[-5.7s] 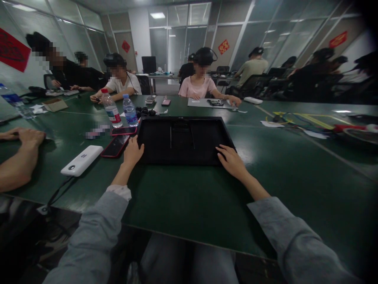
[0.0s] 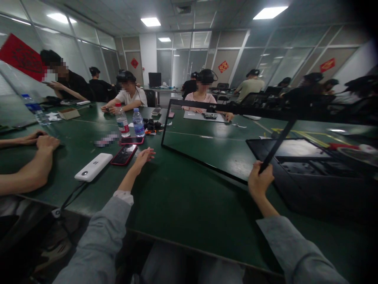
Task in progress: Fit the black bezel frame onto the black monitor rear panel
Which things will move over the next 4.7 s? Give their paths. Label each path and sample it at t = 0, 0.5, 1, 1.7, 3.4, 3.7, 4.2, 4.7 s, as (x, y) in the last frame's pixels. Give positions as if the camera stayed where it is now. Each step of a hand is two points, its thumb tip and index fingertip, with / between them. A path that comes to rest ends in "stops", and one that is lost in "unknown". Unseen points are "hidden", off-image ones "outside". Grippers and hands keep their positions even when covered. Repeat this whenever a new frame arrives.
black bezel frame: (217, 141) (209, 141) (201, 143) (199, 145) (199, 145) (199, 144) (199, 145) (194, 144)
left hand: (150, 148)/(153, 150) (151, 147)/(148, 145) (149, 146)/(146, 153) (146, 146)/(142, 153) (147, 147)/(143, 155) (146, 147)/(144, 156) (147, 148)/(144, 156) (147, 150)/(147, 149)

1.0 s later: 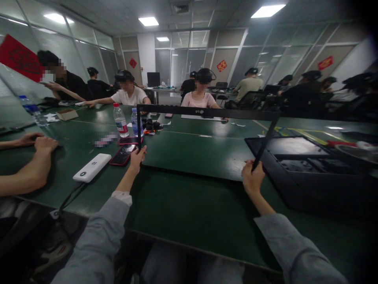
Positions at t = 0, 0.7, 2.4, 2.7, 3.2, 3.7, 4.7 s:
black bezel frame: (200, 142) (197, 144) (197, 144) (198, 143) (198, 144) (193, 143) (188, 155)
left hand: (147, 146)/(144, 153) (145, 146)/(140, 152) (145, 146)/(142, 155) (145, 147)/(142, 156) (145, 147)/(143, 156) (146, 150)/(146, 149) (146, 156)/(145, 155)

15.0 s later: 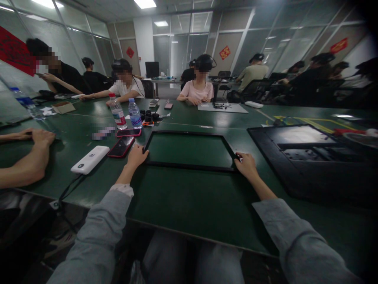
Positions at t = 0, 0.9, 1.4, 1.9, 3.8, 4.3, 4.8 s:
black bezel frame: (188, 150) (189, 150) (193, 134) (191, 142) (194, 142) (197, 108) (202, 120)
black monitor rear panel: (316, 154) (316, 154) (316, 154) (316, 154) hidden hidden (189, 141)
left hand: (148, 150)/(144, 149) (147, 150)/(144, 149) (143, 141)/(140, 135) (143, 144)/(142, 139) (162, 155)/(157, 152) (156, 142)/(153, 143) (159, 147)/(153, 145)
right hand: (236, 159)/(235, 153) (236, 159)/(235, 154) (242, 153)/(247, 143) (238, 155)/(240, 146) unknown

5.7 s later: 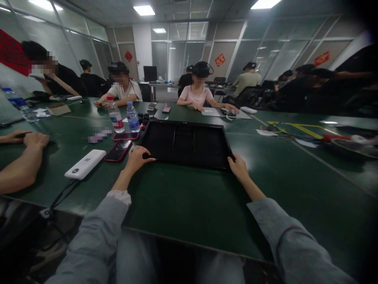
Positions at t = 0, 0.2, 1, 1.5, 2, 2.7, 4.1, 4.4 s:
left hand: (154, 156)/(150, 154) (146, 148)/(142, 142) (145, 149)/(143, 148) (157, 153)/(157, 146) (153, 148)/(146, 136) (150, 151)/(144, 140) (151, 149)/(148, 140) (150, 152)/(144, 141)
right hand: (229, 155)/(227, 151) (229, 156)/(228, 151) (235, 159)/(235, 154) (218, 158)/(217, 150) (226, 154)/(231, 142) (228, 157)/(228, 151) (218, 158)/(225, 143) (228, 158)/(230, 152)

